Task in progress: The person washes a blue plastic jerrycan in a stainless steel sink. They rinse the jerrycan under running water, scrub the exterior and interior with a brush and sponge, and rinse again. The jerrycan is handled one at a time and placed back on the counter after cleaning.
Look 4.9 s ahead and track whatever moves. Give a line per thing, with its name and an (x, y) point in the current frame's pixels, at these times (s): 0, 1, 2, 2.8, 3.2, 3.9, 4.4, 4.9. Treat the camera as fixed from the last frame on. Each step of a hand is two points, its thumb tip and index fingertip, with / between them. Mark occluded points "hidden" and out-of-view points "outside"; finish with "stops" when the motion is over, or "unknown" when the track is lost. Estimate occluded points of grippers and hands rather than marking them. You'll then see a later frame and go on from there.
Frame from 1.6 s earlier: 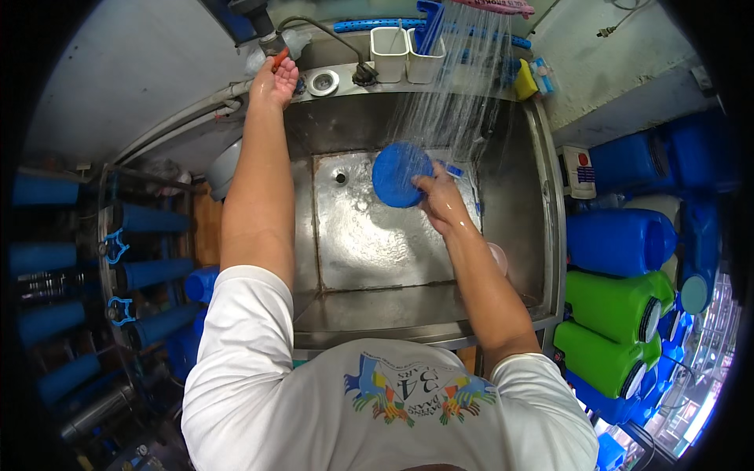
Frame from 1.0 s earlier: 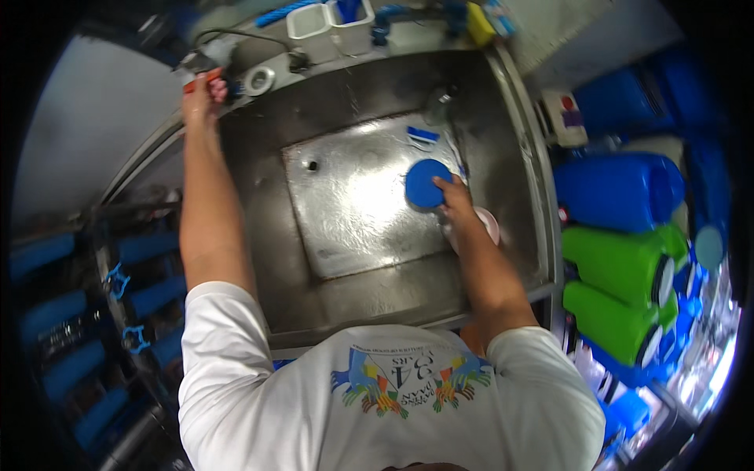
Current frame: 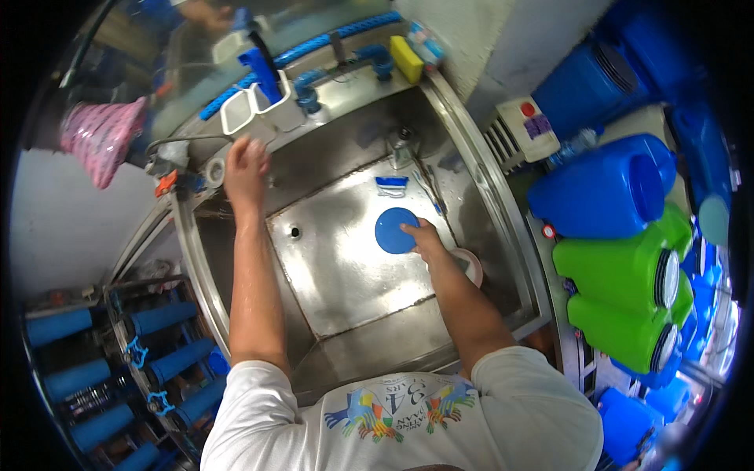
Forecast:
large blue lid: (397, 231) (383, 223) (384, 225) (368, 247) (641, 373) (669, 366) (654, 389) (655, 379)
small blue cap: hidden hidden hidden hidden (588, 387) (633, 427) (663, 389) (668, 378)
light blue jerrycan: hidden (661, 360) (661, 360) (661, 360) (661, 360) (658, 356) (660, 373) (644, 376)
left hand: (253, 145)/(242, 140) (354, 30)/(324, 18) (376, 262)/(380, 182) (368, 282)/(375, 203) (612, 393)/(660, 354) (655, 382)/(676, 357) (639, 385)/(656, 393) (643, 377)/(664, 379)
right hand: (401, 224)/(404, 219) (386, 223)/(392, 214) (378, 193)/(370, 186) (511, 377)/(520, 376) (582, 393)/(588, 385) (628, 429)/(637, 419) (666, 384)/(667, 385) (670, 377)/(671, 372)

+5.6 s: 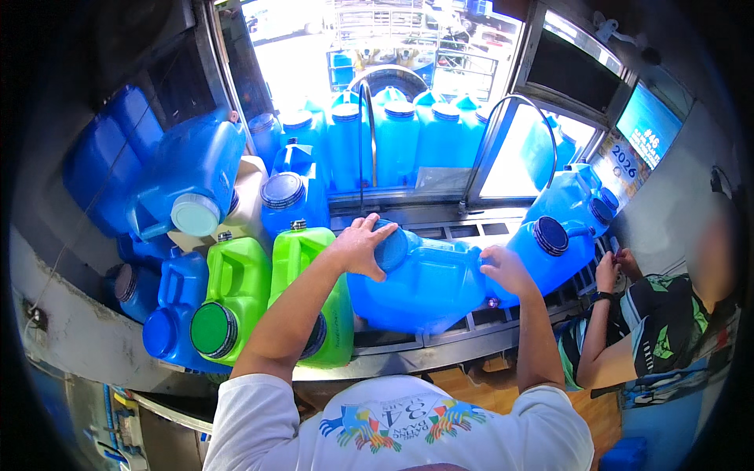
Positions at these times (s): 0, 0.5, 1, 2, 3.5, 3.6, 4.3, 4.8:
large blue lid: (388, 246) (387, 244) (385, 244) (385, 245) (419, 292) (420, 292) (441, 267) (459, 241)
small blue cap: (485, 261) (490, 268) (491, 266) (490, 265) (432, 204) (427, 204) (426, 185) hidden
light blue jerrycan: (415, 283) (420, 283) (419, 285) (417, 285) (412, 272) (412, 272) (425, 249) (435, 236)
left hand: (378, 280)/(395, 225) (381, 279)/(397, 224) (381, 279)/(397, 224) (380, 278)/(396, 223) (403, 317)/(427, 262) (411, 323)/(433, 267) (438, 302)/(397, 259) (449, 294)/(422, 255)
right hand: (481, 267)/(483, 259) (483, 269)/(491, 267) (484, 266)/(489, 266) (481, 264)/(489, 267) (461, 267)/(471, 251) (461, 268)/(470, 255) (443, 286)/(466, 254) (474, 252)/(481, 233)

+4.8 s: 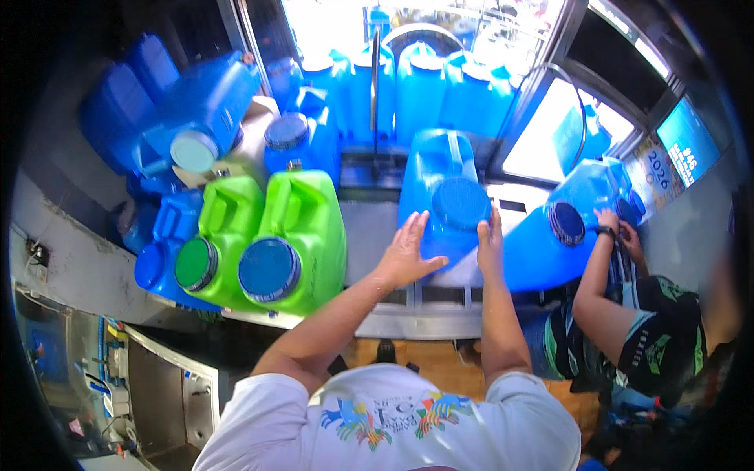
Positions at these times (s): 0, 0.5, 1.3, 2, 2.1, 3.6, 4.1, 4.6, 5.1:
large blue lid: (461, 204) (446, 209) stops
light blue jerrycan: (442, 198) (434, 214) stops
deep blue jerrycan: hidden hidden outside outside outside hidden (185, 459) (193, 460) (198, 456)
large dark navy lid: hidden hidden outside outside outside hidden (170, 437) (175, 448) (168, 462)
small dark navy cap: hidden hidden hidden hidden hidden hidden outside (188, 464) (188, 466)
left hand: (443, 261)/(422, 214) (293, 405)/(282, 391) outside outside outside unknown
right hand: (480, 221)/(492, 203) (447, 256)/(469, 248) (220, 432)/(209, 428) outside outside unknown

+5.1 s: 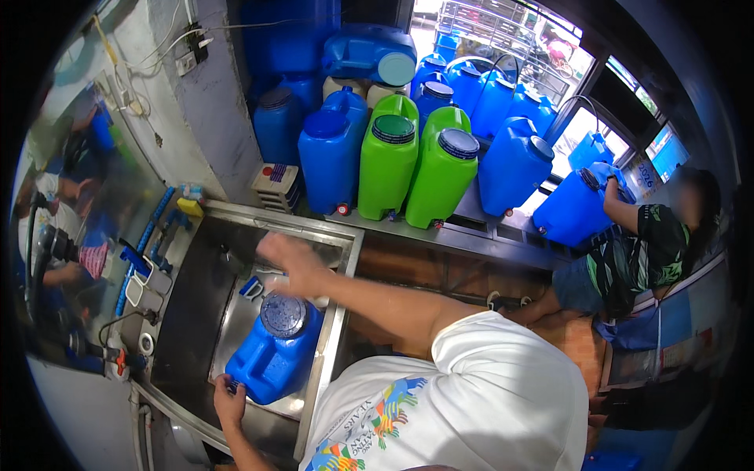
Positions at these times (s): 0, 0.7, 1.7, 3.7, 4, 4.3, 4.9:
deep blue jerrycan: (276, 353) (277, 360) (278, 364) (273, 364) (270, 357) (270, 357) (253, 356)
large dark navy lid: (284, 313) (272, 317) (283, 313) (263, 336) (257, 286) (241, 313) (181, 247)
small dark navy cap: (231, 386) (242, 399) (216, 384) (246, 350) (242, 344) (259, 301) hidden
left hand: (233, 378)/(230, 380) (255, 398)/(243, 396) (225, 378)/(215, 376) (257, 348)/(236, 344) (253, 343)/(235, 343) (266, 317)/(233, 306) (254, 377)/(244, 388)
right hand: (275, 297)/(265, 253) (279, 344)/(251, 311) (279, 349)/(253, 310) (300, 336)/(259, 328) (260, 256)/(254, 248) (259, 288)/(255, 290) (192, 229)/(193, 232)

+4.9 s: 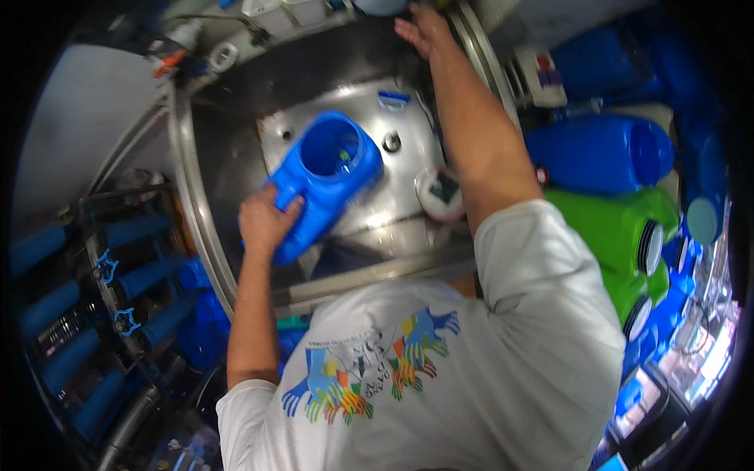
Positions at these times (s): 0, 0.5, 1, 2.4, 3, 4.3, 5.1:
deep blue jerrycan: (320, 183) (317, 185) (321, 192) (309, 189) (292, 183) stops
large dark navy lid: (382, 6) hidden hidden hidden hidden (324, 20) (324, 20)
blue and white toothbrush: (430, 117) (430, 117) (426, 113) (443, 186) (338, 177) (322, 163) (355, 184)
left hand: (298, 203)/(277, 196) (286, 201)/(271, 186) (279, 214)/(263, 212) (300, 193)/(278, 194) (305, 182)/(288, 173) stops
right hand: (414, 3)/(411, 5) (433, 159)/(435, 158) (421, 133)/(422, 134) (460, 187)/(464, 189) (361, 192)/(369, 195) (340, 184)/(345, 193) (369, 198)/(380, 201)

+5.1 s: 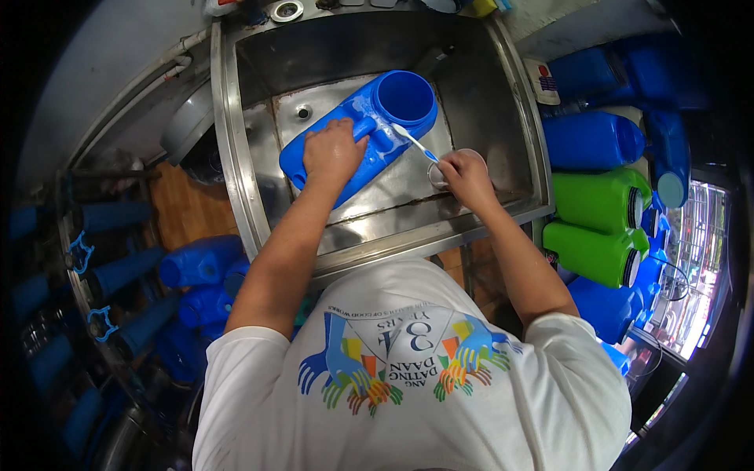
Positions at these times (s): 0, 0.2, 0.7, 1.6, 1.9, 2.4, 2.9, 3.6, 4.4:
deep blue jerrycan: (357, 139) (360, 136) (363, 135) (366, 135) (366, 138) (355, 134) (357, 157) stops
blue and white toothbrush: (418, 145) (400, 133) (412, 135) (421, 161) (392, 130) (404, 138) (415, 145) (390, 157) (458, 168)
left hand: (365, 139)/(345, 127) (365, 139)/(346, 129) (363, 136)/(343, 128) (358, 139)/(337, 131) (360, 139)/(339, 129) (340, 152)/(330, 134) (360, 208)/(356, 195) (363, 206)/(360, 188) (355, 198)/(351, 181)
right hand: (431, 159)/(435, 165) (428, 158)/(431, 160) (431, 142)/(434, 142) (420, 162)/(412, 170) (418, 146)/(418, 146) (452, 167)/(452, 168) (449, 137)/(456, 137) (390, 136)/(389, 132) (463, 161)/(462, 164)

